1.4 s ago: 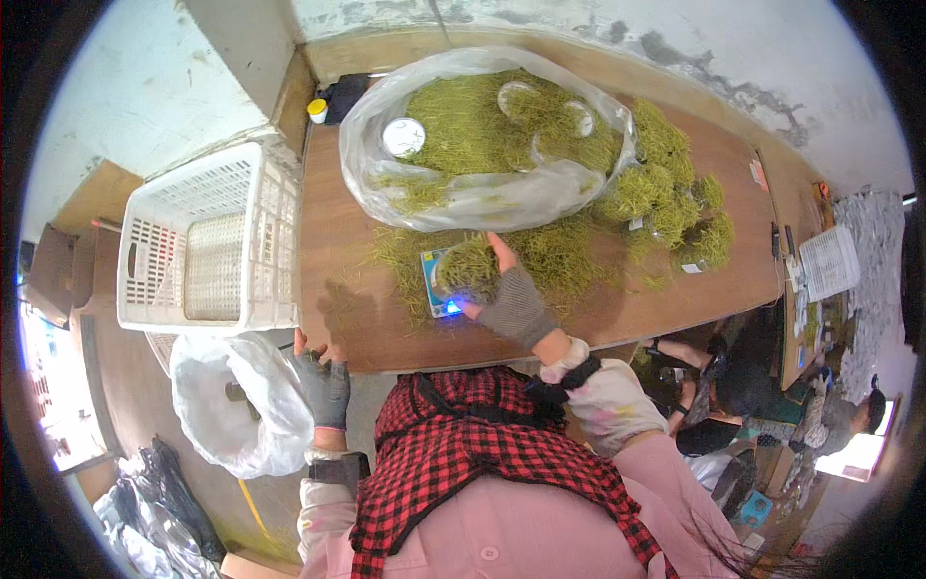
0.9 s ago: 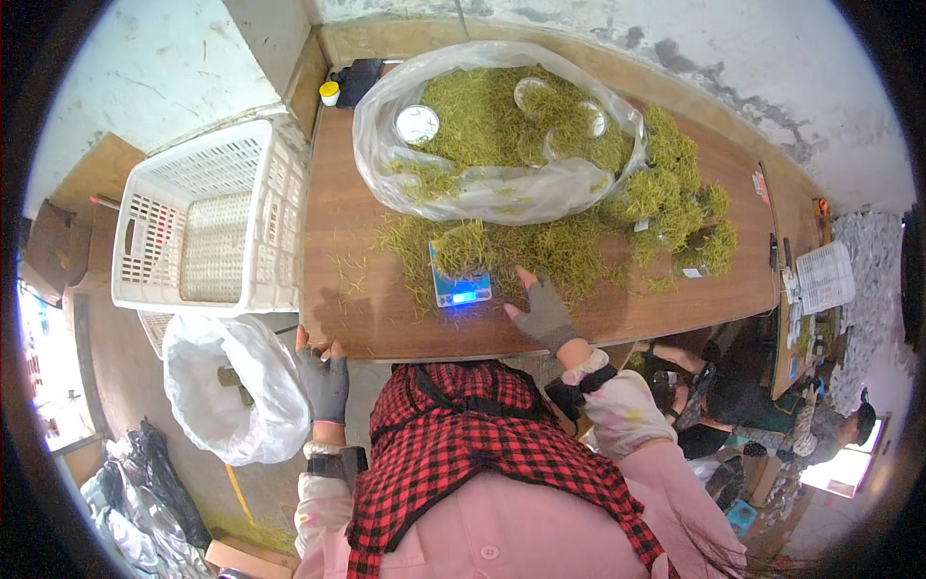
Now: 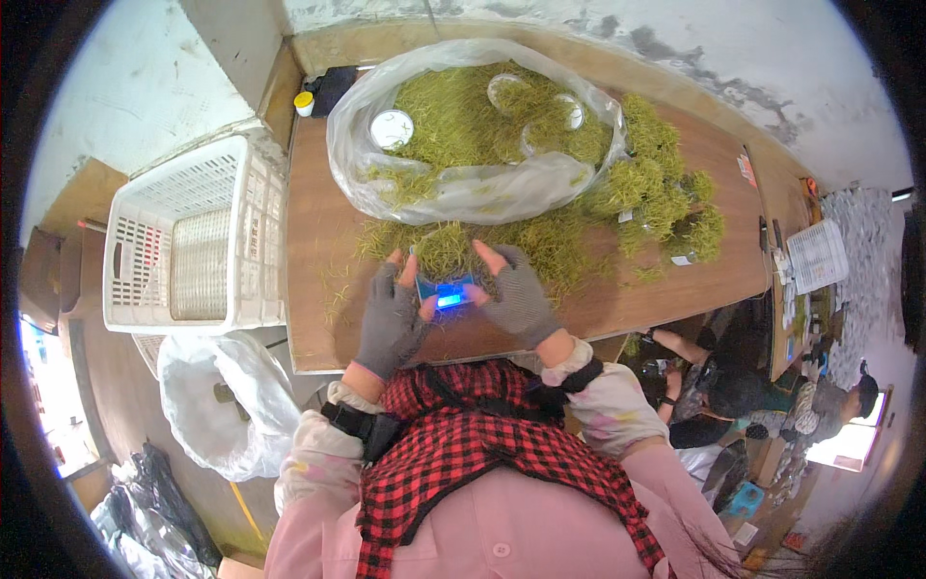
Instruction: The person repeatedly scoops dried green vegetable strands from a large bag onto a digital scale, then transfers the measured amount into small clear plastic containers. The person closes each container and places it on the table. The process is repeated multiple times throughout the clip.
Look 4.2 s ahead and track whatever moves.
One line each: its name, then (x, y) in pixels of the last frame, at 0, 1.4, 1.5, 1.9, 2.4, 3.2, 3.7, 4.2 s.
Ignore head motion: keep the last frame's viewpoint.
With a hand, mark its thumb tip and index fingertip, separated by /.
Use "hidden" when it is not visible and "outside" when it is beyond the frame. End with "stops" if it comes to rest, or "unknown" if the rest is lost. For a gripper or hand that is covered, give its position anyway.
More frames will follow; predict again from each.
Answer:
left hand: (429, 301)/(411, 259) (446, 295)/(414, 239) (443, 295)/(420, 240) (446, 298)/(442, 253) (451, 289)/(434, 260) (446, 283)/(435, 258) (445, 288)/(434, 247) (385, 304)/(352, 266)
right hand: (472, 289)/(480, 246) (480, 263)/(479, 243) (462, 262)/(455, 243) (465, 265)/(461, 256) (525, 149)/(555, 122) (493, 204)/(488, 194) (453, 267)/(446, 250) (516, 301)/(514, 291)

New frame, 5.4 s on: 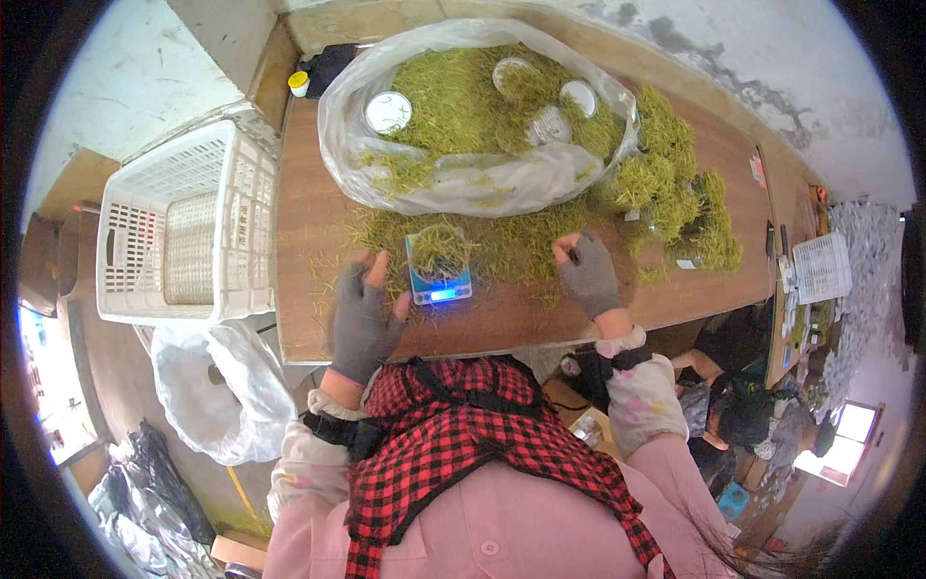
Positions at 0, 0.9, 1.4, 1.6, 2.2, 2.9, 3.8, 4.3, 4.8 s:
clear plastic jar of dried green strands: (438, 253) (438, 253) (438, 253) (442, 252) (448, 248) (445, 248) (445, 257) (463, 267) (451, 277)
round clear lid with foil liner: (547, 126) (556, 117) (504, 189) (452, 221) (384, 280) (431, 246) (440, 253) (443, 263) (376, 284)
left hand: (404, 299)/(384, 254) (356, 313)/(332, 281) (458, 275)/(423, 185) (475, 273)/(422, 176) (397, 307)/(364, 255) (447, 267)/(406, 212) (453, 277)/(433, 222) (459, 291)/(424, 217) (338, 236)/(396, 206)
right hand: (557, 254)/(562, 244) (544, 109)/(559, 116) (484, 241)/(482, 191) (461, 224)/(433, 210) (460, 287)/(479, 214) (441, 261)/(439, 238) (468, 267)/(462, 255) (481, 246)/(450, 247) (446, 315)/(494, 242)

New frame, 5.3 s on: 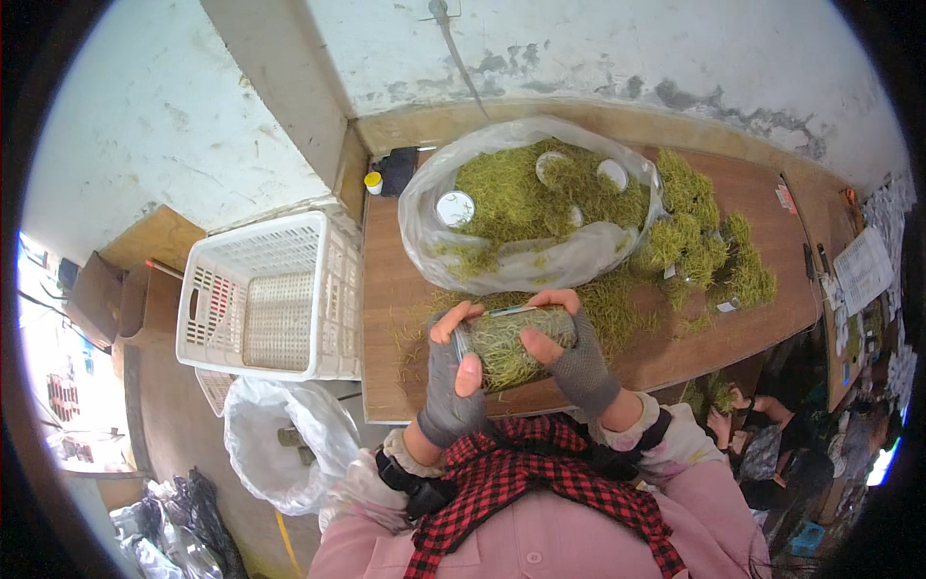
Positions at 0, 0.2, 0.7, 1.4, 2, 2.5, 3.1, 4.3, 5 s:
clear plastic jar of dried green strands: (515, 345) (514, 340) (510, 332) (515, 379) (261, 449) hidden hidden hidden hidden
round clear lid with foil liner: (463, 352) (459, 342) (447, 338) (479, 377) hidden hidden hidden hidden hidden
clear plastic jar of dried green strands: (661, 243) (661, 243) (661, 243) (661, 243) (665, 241) (582, 306) (509, 320) stops
left hand: (474, 357)/(464, 303) (446, 315)/(476, 294) (439, 341)/(452, 281) (495, 388)/(475, 336) (273, 448)/(237, 443) (354, 417)/(320, 402) (408, 407)/(376, 384) (494, 354)/(477, 311) (500, 343)/(497, 307)
right hand: (520, 339)/(535, 301) (508, 369)/(537, 316) (513, 339)/(534, 276) (542, 338)/(508, 349) (639, 250)/(679, 250) (571, 338)/(589, 293) (511, 353)/(543, 291) (520, 351)/(532, 305) (578, 308)/(579, 298)

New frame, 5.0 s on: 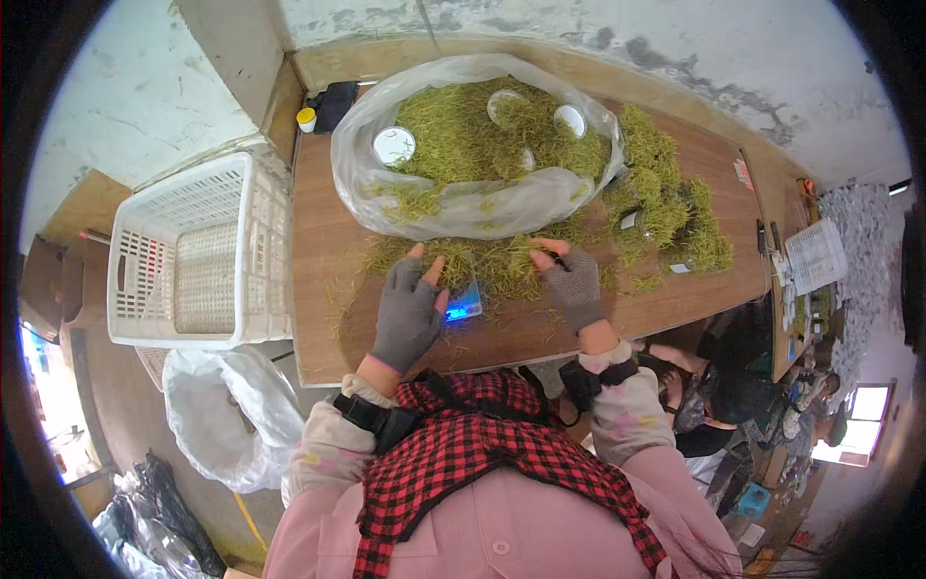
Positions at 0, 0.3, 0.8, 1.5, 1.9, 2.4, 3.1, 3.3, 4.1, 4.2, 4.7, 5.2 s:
round clear lid with foil liner: (525, 159) (525, 159) (525, 159) (525, 159) (525, 159) (518, 163) (508, 168) (483, 181) (429, 271) (443, 275) (407, 270) (401, 283)
left hand: (443, 295)/(440, 255) (414, 315)/(375, 266) (379, 332)/(342, 300) (430, 308)/(414, 267) (442, 290)/(438, 270) (439, 290)/(431, 275) (446, 262)/(424, 206) (481, 220)/(458, 150) (447, 290)/(415, 245) (458, 291)/(429, 242) (414, 276)/(392, 249) (404, 292)/(387, 266)
right hand: (529, 259)/(530, 248) (535, 294)/(542, 277) (465, 354)/(453, 327) (474, 297)/(481, 247) (460, 281)/(454, 260) (499, 185)/(532, 142) (528, 153)/(506, 169) (490, 190)/(480, 174) (457, 307)/(455, 256) (458, 302)/(452, 264) (488, 243)/(485, 227) (469, 236)/(473, 232)

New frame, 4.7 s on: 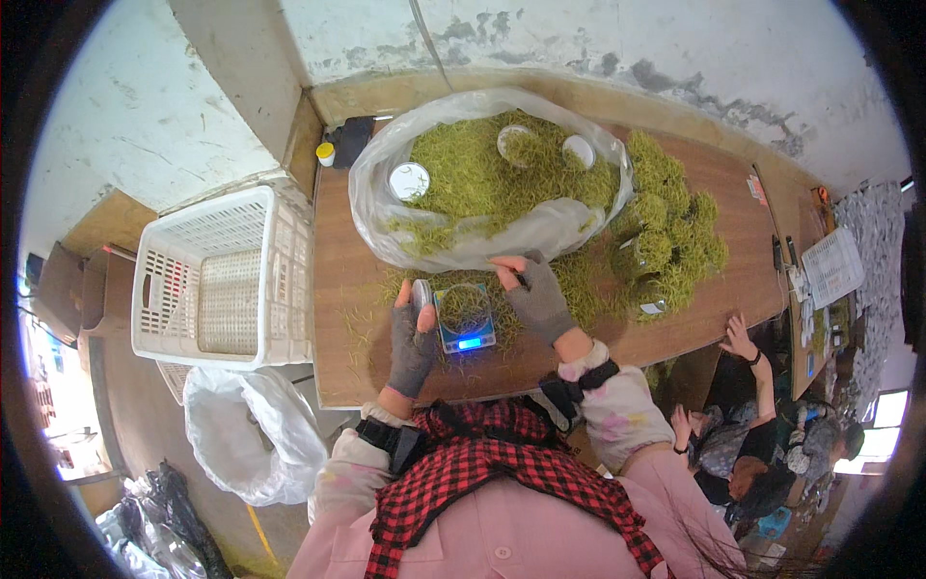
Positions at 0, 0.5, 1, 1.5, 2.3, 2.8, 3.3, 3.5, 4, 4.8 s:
clear plastic jar of dried green strands: (463, 307) (463, 307) (463, 307) (469, 309) (468, 305) (458, 307) (475, 292) (490, 289) (490, 306) (486, 321)
round clear lid with foil liner: (422, 301) (416, 313) (424, 306) (454, 305) (448, 301) (444, 299) (443, 286) (443, 279) (419, 298) (411, 321)
left hand: (428, 307)/(408, 281) (419, 322)/(403, 297) (433, 318)/(412, 287) (466, 318)/(439, 275) (463, 321)/(462, 276) (445, 318)/(447, 272) (472, 306)/(444, 246) (432, 264)/(439, 241) (412, 294)/(429, 240) (459, 349)/(409, 252)
right hand: (498, 276)/(495, 261) (479, 270)/(483, 265) (581, 398)/(588, 384) (472, 328)/(481, 279) (467, 333)/(468, 296) (457, 339)/(461, 283) (479, 294)/(467, 276) (506, 302)/(515, 273) (500, 327)/(530, 266) (503, 311)/(521, 264)

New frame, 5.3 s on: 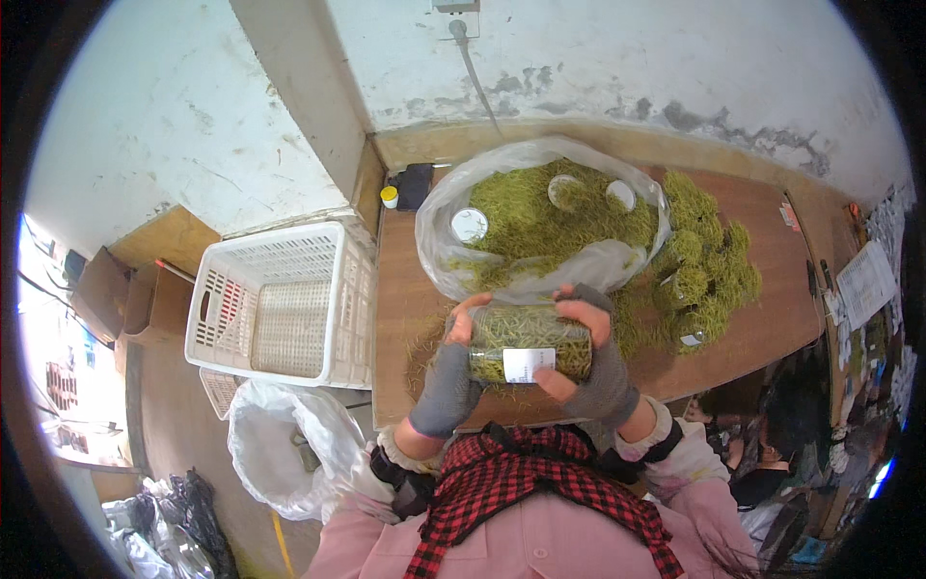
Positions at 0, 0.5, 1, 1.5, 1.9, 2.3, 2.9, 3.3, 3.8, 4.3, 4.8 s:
clear plastic jar of dried green strands: (530, 345) (526, 358) (525, 359) (534, 341) (524, 357) (501, 383) (505, 388) (490, 392) (273, 465) hidden hidden
round clear lid with foil liner: (472, 343) (464, 354) (467, 358) (485, 347) (476, 365) (470, 390) (475, 400) (462, 406) hidden hidden hidden
clear plastic jar of dried green strands: (699, 326) (699, 326) (699, 326) (699, 326) (699, 326) (699, 326) (699, 326) (699, 326) (699, 326) (710, 314) (642, 342)
left hand: (453, 310)/(487, 296) (444, 313)/(495, 304) (455, 334)/(483, 304) (491, 358)/(482, 307) (493, 396)/(469, 334) (494, 425)/(455, 361) (498, 435)/(465, 368) (486, 437)/(453, 376) (303, 446)/(267, 444) (424, 401)/(404, 369) (433, 389)/(417, 363)
right hand: (535, 371)/(567, 309) (527, 396)/(565, 342) (523, 384)/(556, 325) (556, 327)/(555, 303) (542, 343)/(541, 312) (500, 386)/(487, 363) (516, 363)/(513, 347) (516, 338)/(518, 334) (609, 360)/(616, 349) (687, 319)/(728, 318) (617, 363)/(663, 325)

